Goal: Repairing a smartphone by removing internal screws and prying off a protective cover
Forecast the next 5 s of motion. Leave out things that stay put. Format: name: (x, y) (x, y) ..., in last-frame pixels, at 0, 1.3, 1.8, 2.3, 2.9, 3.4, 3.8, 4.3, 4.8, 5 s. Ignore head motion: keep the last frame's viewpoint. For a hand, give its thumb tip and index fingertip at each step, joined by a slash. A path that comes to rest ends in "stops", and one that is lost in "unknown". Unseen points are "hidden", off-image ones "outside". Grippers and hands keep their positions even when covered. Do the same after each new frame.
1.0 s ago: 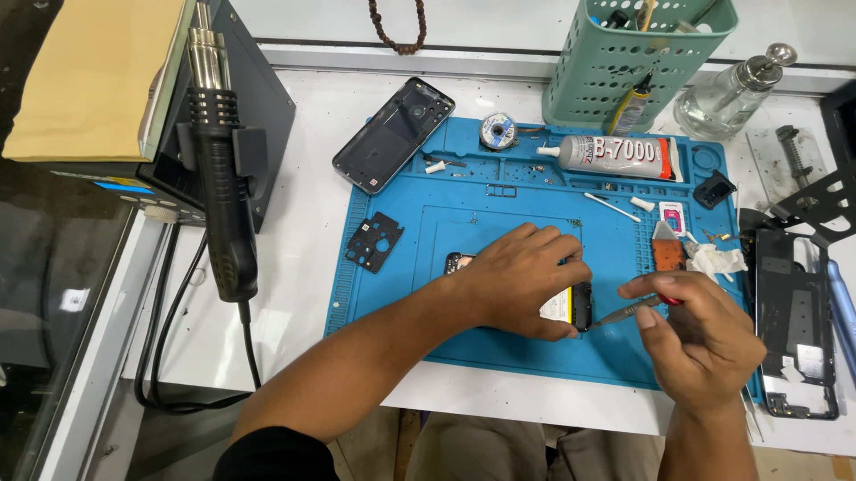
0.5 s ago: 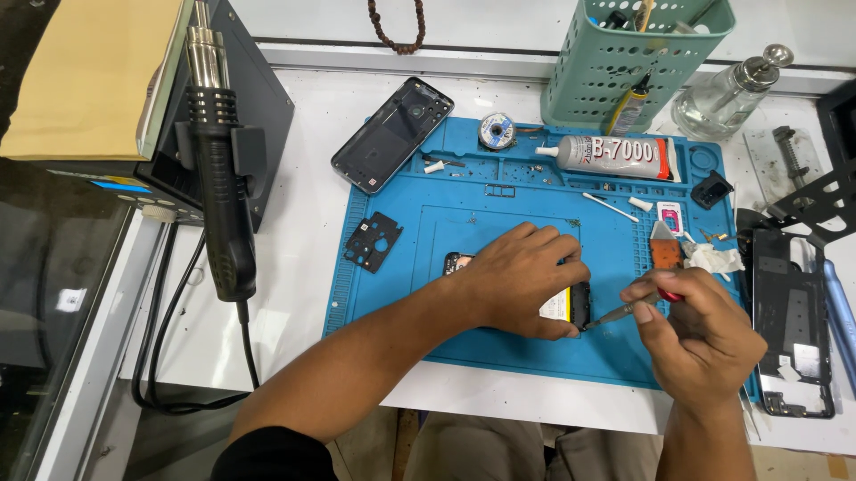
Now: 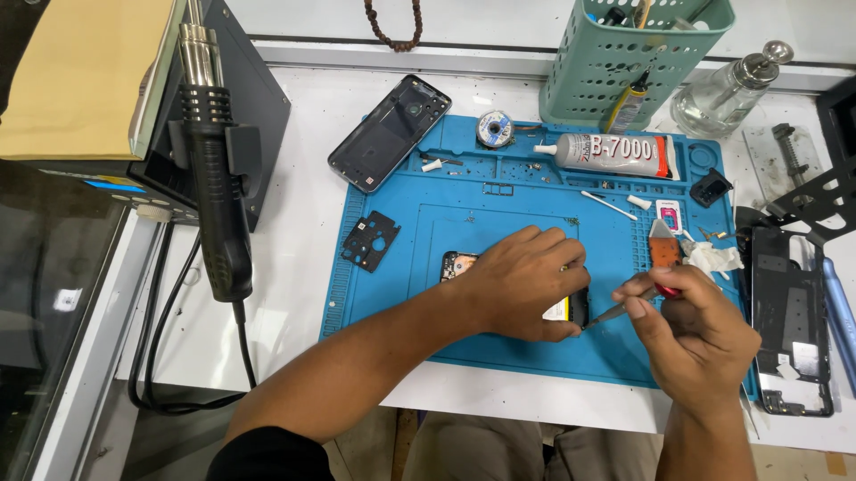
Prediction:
small screwdriver with red cap: (631, 305) (629, 303) (631, 303) (641, 305) (647, 297) (651, 289) stops
left hand: (574, 332)/(572, 285) (582, 321)/(574, 312) (582, 324)/(578, 310) (587, 316)/(578, 321) (603, 303)/(581, 318) (603, 301)/(580, 320) (600, 306)/(580, 325) (603, 298)/(585, 317) (596, 300)/(587, 313) (594, 299)/(585, 315)
right hand: (632, 301)/(651, 274) (617, 304)/(644, 277) (626, 302)/(654, 272) (640, 304)/(674, 268) (643, 294)/(678, 258) (647, 280)/(679, 252) stops

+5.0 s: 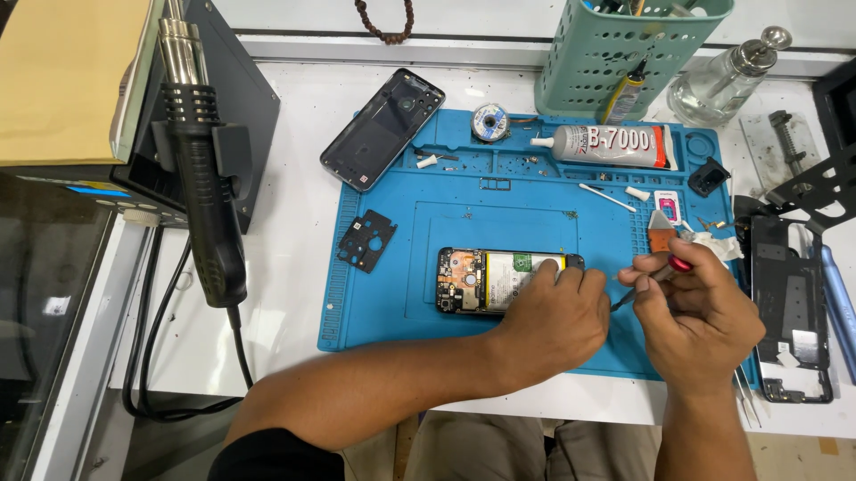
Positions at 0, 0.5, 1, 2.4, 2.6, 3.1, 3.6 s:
left hand: (592, 295)/(584, 311) (591, 288)/(580, 309) (521, 210)/(519, 208) (437, 210)/(467, 209) (432, 225)/(463, 220) (441, 223)/(460, 225) (451, 224)/(471, 226)
right hand: (643, 275)/(671, 246) (645, 273)/(671, 245) (643, 268)/(666, 237) (648, 264)/(678, 237) (651, 261)/(680, 233) (647, 261)/(674, 227) (649, 266)/(678, 233)

